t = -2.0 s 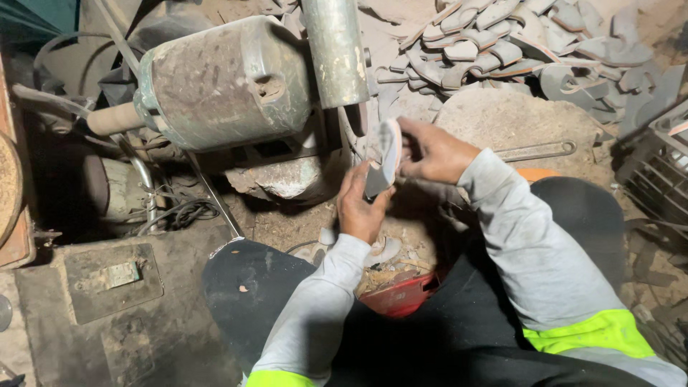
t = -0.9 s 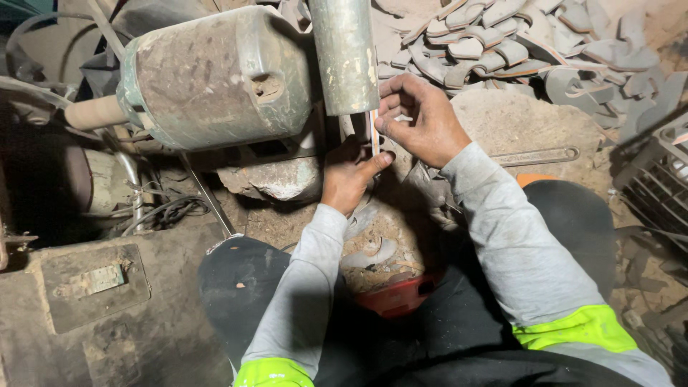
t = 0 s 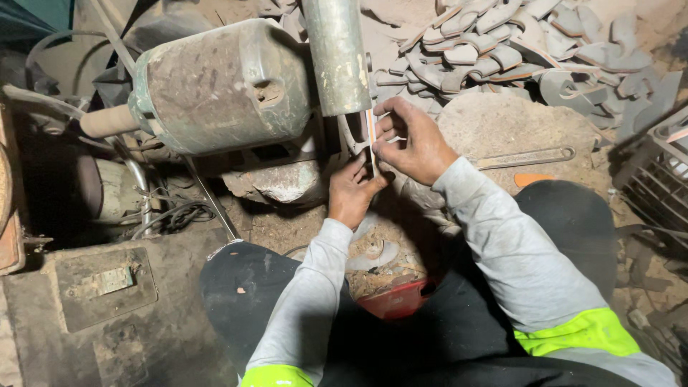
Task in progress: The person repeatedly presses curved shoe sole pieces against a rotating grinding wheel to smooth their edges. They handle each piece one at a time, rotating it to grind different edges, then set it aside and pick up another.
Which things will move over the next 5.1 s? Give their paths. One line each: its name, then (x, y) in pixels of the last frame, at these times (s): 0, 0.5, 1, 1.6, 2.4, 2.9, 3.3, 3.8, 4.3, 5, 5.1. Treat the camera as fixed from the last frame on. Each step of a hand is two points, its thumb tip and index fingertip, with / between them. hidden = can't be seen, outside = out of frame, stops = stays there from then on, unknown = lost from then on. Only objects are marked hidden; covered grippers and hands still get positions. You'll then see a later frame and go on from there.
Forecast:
curved grey sole piece: (371, 138) (384, 164) (373, 147) (388, 150) (373, 141) (379, 133) (374, 137) (383, 127) (373, 137) (381, 155) (382, 136)
left hand: (386, 179)/(375, 150) (372, 194)/(358, 165) (395, 191)/(378, 163) (401, 188)/(381, 155) (385, 169)/(381, 143) (385, 171)/(381, 141) (383, 167)/(380, 138) (387, 171)/(382, 142) (383, 165)/(378, 136) (388, 194)/(369, 165) (391, 180)/(376, 149)
right hand: (378, 148)/(375, 115) (396, 175)/(385, 144) (378, 159)/(378, 131) (407, 139)/(417, 127) (377, 136)/(379, 118) (379, 136)/(381, 112) (376, 135)/(379, 111) (381, 135)/(384, 110) (374, 130)/(378, 108) (385, 165)/(387, 150) (385, 149)/(388, 127)

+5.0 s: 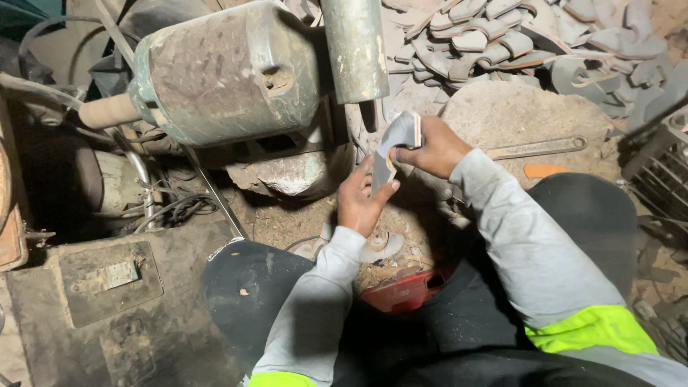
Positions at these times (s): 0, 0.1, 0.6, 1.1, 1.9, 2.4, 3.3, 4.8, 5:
curved grey sole piece: (389, 145) (391, 125) (384, 146) (388, 129) (386, 132) (376, 161) (377, 162) hidden hidden
left hand: (396, 185)/(377, 155) (401, 171)/(384, 138) (393, 181)/(384, 155) (398, 174)/(388, 148) (397, 166)/(389, 131) (388, 198)/(363, 174) (384, 194)/(358, 171) (228, 333)/(221, 326) (203, 323)/(185, 310)
right hand: (393, 155)/(395, 140) (395, 138)/(398, 115) (387, 148)/(390, 133) (389, 136)/(394, 115) (388, 120)/(395, 101) (391, 172)/(385, 155) (406, 177)/(395, 149) (373, 244)/(376, 230) (378, 238)/(379, 232)

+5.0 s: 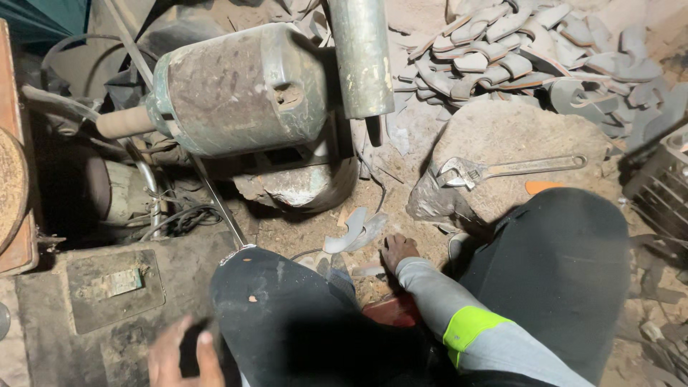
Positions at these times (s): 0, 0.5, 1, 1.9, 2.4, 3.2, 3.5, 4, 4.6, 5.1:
curved grey sole piece: (370, 270) (396, 222) (432, 167) (416, 145) (415, 154) (440, 112) (438, 109) (396, 137) (392, 96) (396, 119)
left hand: (203, 335)/(186, 321) (379, 218)/(358, 190) (460, 183)/(466, 190) (450, 168)/(460, 173) (432, 187)/(411, 169) (455, 129)/(468, 119) (454, 122)/(471, 111) (424, 162)/(430, 154) (404, 142)/(403, 141) (448, 164)/(444, 161)
right hand: (380, 253)/(381, 247) (392, 209)/(386, 199) (407, 138)/(405, 126) (392, 112)/(397, 102) (414, 131)/(420, 133) (404, 126)/(417, 121) (402, 120)/(416, 115) (400, 123)/(410, 112) (393, 93)/(401, 85) (400, 123)/(409, 111)

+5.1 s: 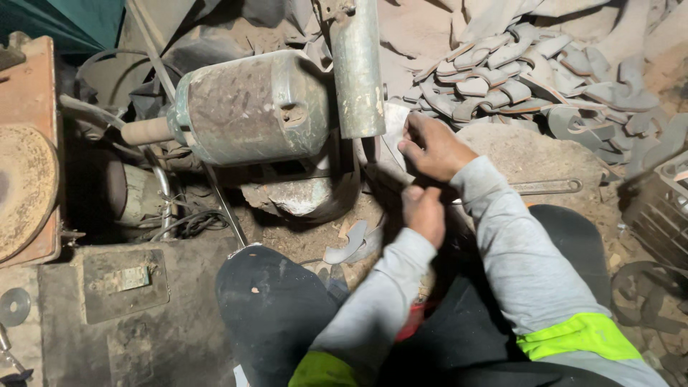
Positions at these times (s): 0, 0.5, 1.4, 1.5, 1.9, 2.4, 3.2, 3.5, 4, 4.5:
curved grey sole piece: (394, 140) (406, 157) (402, 169) (403, 169) (417, 188) (399, 169) (400, 172) (400, 172) (406, 168) (403, 161)
left hand: (443, 183)/(439, 180) (412, 198)/(412, 192) (400, 192)/(387, 179) (399, 189)/(392, 179) (400, 185)/(398, 185) (409, 187)/(420, 193) (415, 192)/(425, 198) (398, 206)/(396, 189) (405, 199)/(403, 189) (399, 189)/(404, 180)
right hand: (398, 143)/(407, 133) (413, 151)/(415, 148) (417, 149)/(418, 144) (422, 150)/(432, 115) (406, 172)/(411, 170) (393, 145)/(400, 145) (394, 147)/(398, 141) (406, 174)/(399, 157) (415, 145)/(406, 144) (401, 132)/(400, 130)

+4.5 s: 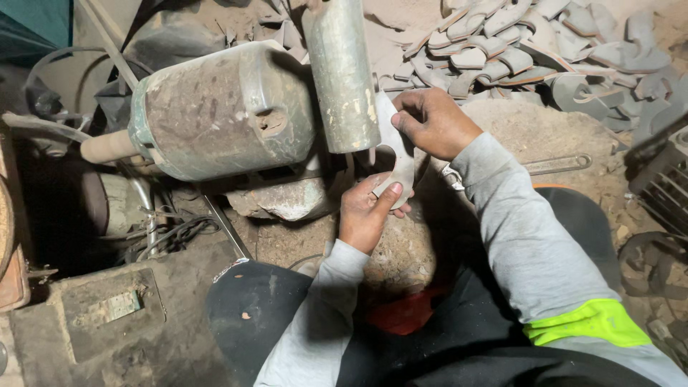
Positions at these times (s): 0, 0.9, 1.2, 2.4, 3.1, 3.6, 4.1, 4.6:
curved grey sole piece: (400, 153) (406, 170) (407, 158) (396, 149) (390, 143) (404, 169) (419, 164) (387, 175)
left hand: (398, 185)/(402, 174) (418, 206)/(423, 199) (460, 185)/(462, 196) (394, 186)/(390, 173) (392, 176)/(404, 169) (392, 204)/(388, 187) (395, 201)/(390, 189) (366, 175)/(382, 184)
right hand: (396, 121)/(394, 118) (403, 147)/(408, 145) (395, 136)/(401, 135) (400, 120)/(392, 115) (380, 109)/(388, 98) (411, 157)/(408, 144) (429, 143)/(435, 103) (410, 188)/(412, 177)

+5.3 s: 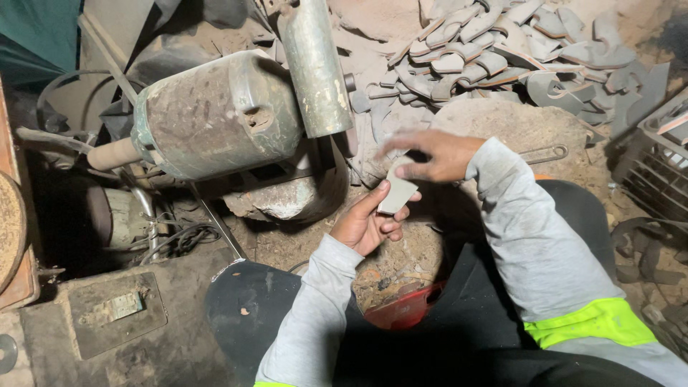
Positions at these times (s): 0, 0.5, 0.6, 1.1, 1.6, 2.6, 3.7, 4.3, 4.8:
curved grey sole piece: (398, 188) (400, 185) (401, 185) (412, 174) (388, 154) (389, 161) (378, 154) (374, 142) (366, 126)
left hand: (381, 182)/(413, 196) (366, 174)/(406, 198) (365, 174)/(405, 196) (401, 202)/(400, 183) (393, 189)/(370, 162) (385, 177)/(407, 178) (387, 160)/(399, 158) (378, 183)/(363, 158) (377, 165)/(374, 159)
right hand: (398, 174)/(384, 160) (404, 182)/(414, 177) (404, 181)/(413, 176) (408, 155)/(405, 136) (389, 133)/(393, 121) (383, 142)/(392, 149) (370, 123)/(378, 125) (383, 143)/(381, 136) (373, 146)/(372, 120)

